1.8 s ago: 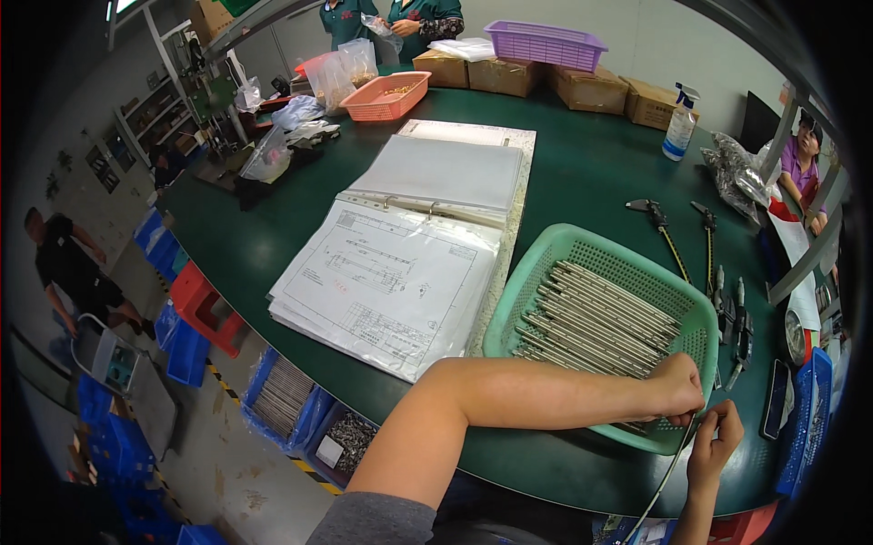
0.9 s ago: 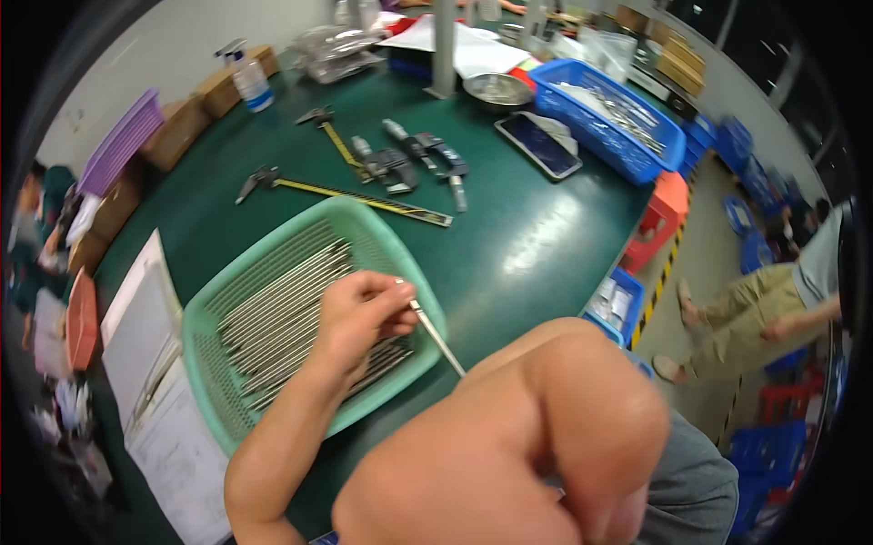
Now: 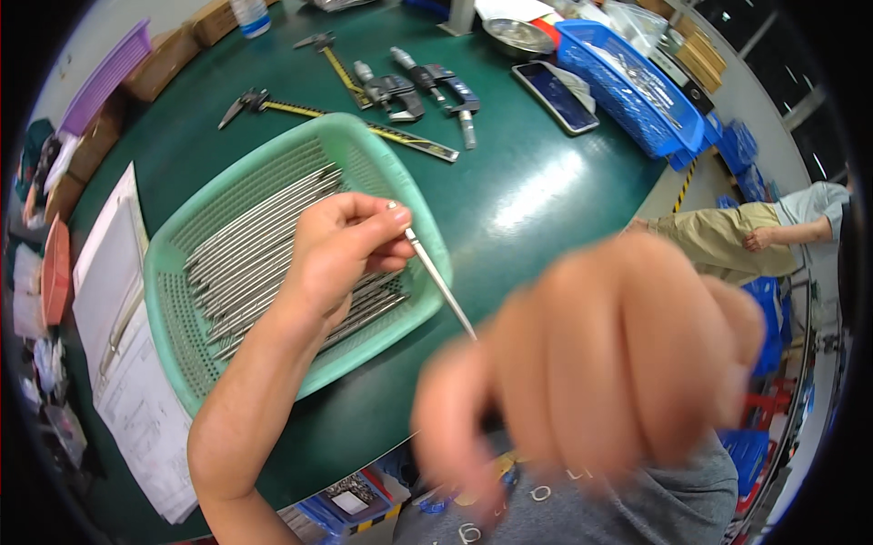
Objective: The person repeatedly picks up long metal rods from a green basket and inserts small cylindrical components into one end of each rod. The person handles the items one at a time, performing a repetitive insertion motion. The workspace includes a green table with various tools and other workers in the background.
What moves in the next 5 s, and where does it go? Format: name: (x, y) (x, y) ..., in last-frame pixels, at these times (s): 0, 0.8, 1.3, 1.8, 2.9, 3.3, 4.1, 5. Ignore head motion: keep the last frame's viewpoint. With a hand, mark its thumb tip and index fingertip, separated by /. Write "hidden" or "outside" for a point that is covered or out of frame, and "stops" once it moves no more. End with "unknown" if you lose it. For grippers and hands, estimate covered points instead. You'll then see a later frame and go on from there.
long metal rod: (447, 294) (456, 285) (452, 280) (458, 287) (461, 292) (457, 292) (454, 272) (290, 161)
thin metal pin: hidden (479, 303) (490, 315) (500, 327) (516, 347) (510, 350) (525, 360) (489, 149)
left hand: (404, 212)/(399, 217) (388, 189)/(385, 193) (389, 187)/(385, 193) (385, 184)/(383, 193) (378, 183)/(377, 194) (376, 180)/(375, 189) (384, 179)/(379, 182) (176, 176)/(187, 176)
right hand: (503, 294)/(514, 309) (495, 294)/(504, 292) (484, 307)/(497, 304) (515, 320)/(522, 316) (529, 344)/(537, 342) (524, 350)/(533, 349) (537, 360)/(545, 352) (525, 129)/(525, 155)

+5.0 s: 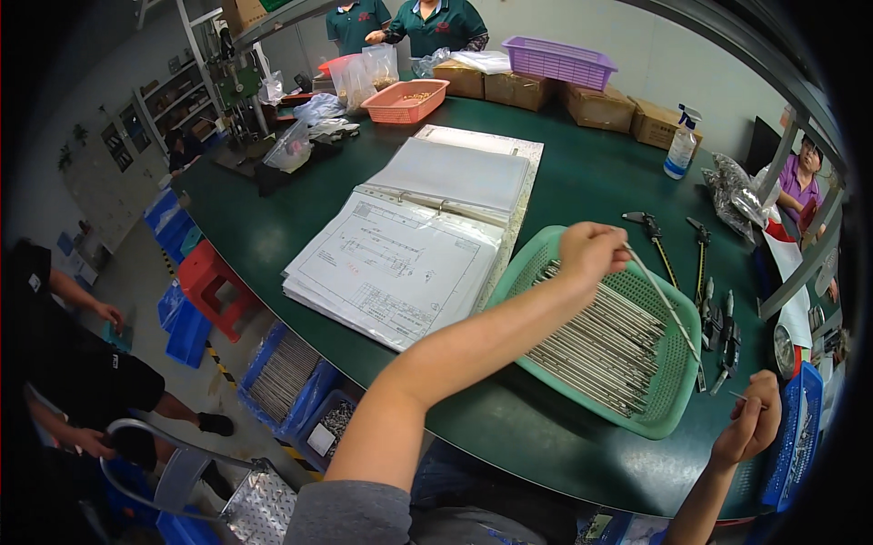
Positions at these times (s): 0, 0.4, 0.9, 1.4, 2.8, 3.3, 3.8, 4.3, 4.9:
long metal rod: (668, 305) (618, 311) hidden hidden hidden hidden hidden hidden hidden
long metal rod: hidden hidden hidden hidden (652, 324) (678, 370) (663, 395) stops
thin metal pin: (739, 395) (731, 353) hidden hidden hidden (697, 432) (659, 467) (660, 462) (661, 455)
left hand: (622, 232)/(620, 236) (585, 270)/(581, 277) (593, 368)/(600, 353) (593, 364)/(600, 358) (632, 323)/(633, 317) (692, 330)/(686, 336) (677, 364)/(673, 367) stops
right hand: (755, 399)/(744, 410) (743, 355)/(740, 362) (670, 342)/(676, 352) (662, 347)/(667, 356) (691, 336)/(680, 347) (709, 432)/(706, 438) (664, 471)/(669, 472) (647, 480)/(661, 480) (665, 458)/(671, 459)

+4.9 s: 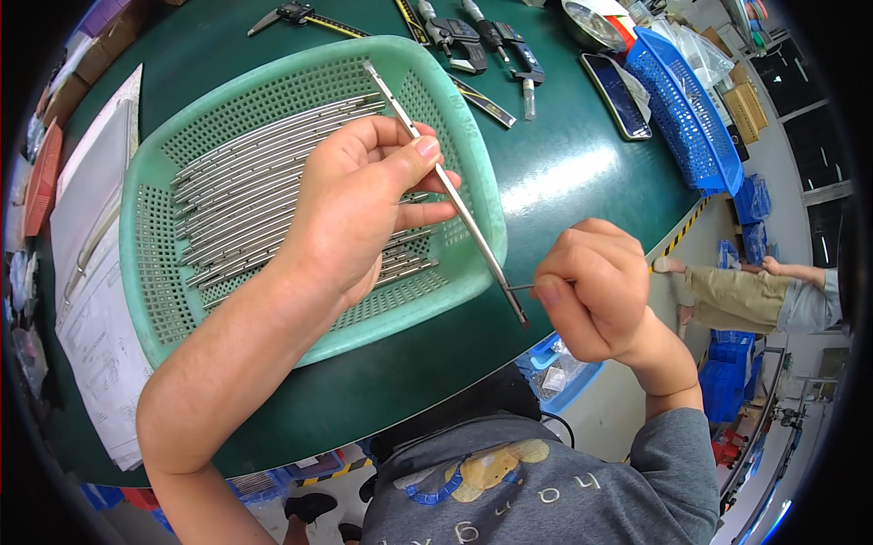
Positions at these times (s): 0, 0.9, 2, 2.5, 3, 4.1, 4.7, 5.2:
long metal rod: (450, 189) (452, 190) (477, 203) (480, 217) (486, 214) (486, 229) hidden hidden
thin metal pin: (527, 286) (511, 181) (501, 162) (492, 149) (483, 136) (459, 118) hidden hidden
left hand: (438, 136)/(436, 141) (453, 165)/(447, 141) (486, 218)/(474, 183) (486, 221)/(475, 193) (495, 234)/(486, 202) (490, 242)/(483, 216) (272, 149)/(288, 128) (299, 166)/(300, 149)
right hand: (538, 283)/(550, 284) (527, 174)/(537, 186) (515, 153)/(521, 165) (493, 176)/(514, 184) (498, 133)/(517, 145) (477, 108)/(501, 127) (562, 140)/(541, 129) (567, 123)/(569, 103)

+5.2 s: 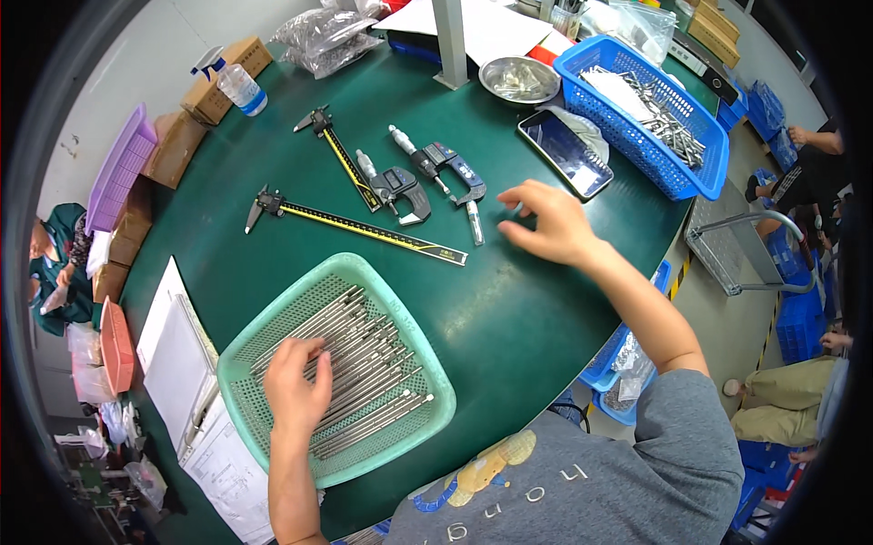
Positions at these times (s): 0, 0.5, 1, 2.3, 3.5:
small plastic pin tube: (516, 208) (412, 220) (304, 307) (288, 307) hidden
left hand: (323, 357)/(319, 345) (339, 346)/(327, 324) (314, 337)/(316, 337) (307, 351)/(314, 346) (259, 326)/(280, 361)
right hand: (511, 227)/(508, 202) (424, 234)/(407, 215) (302, 322)/(307, 302) (289, 320)/(286, 307) (495, 91)/(503, 85)

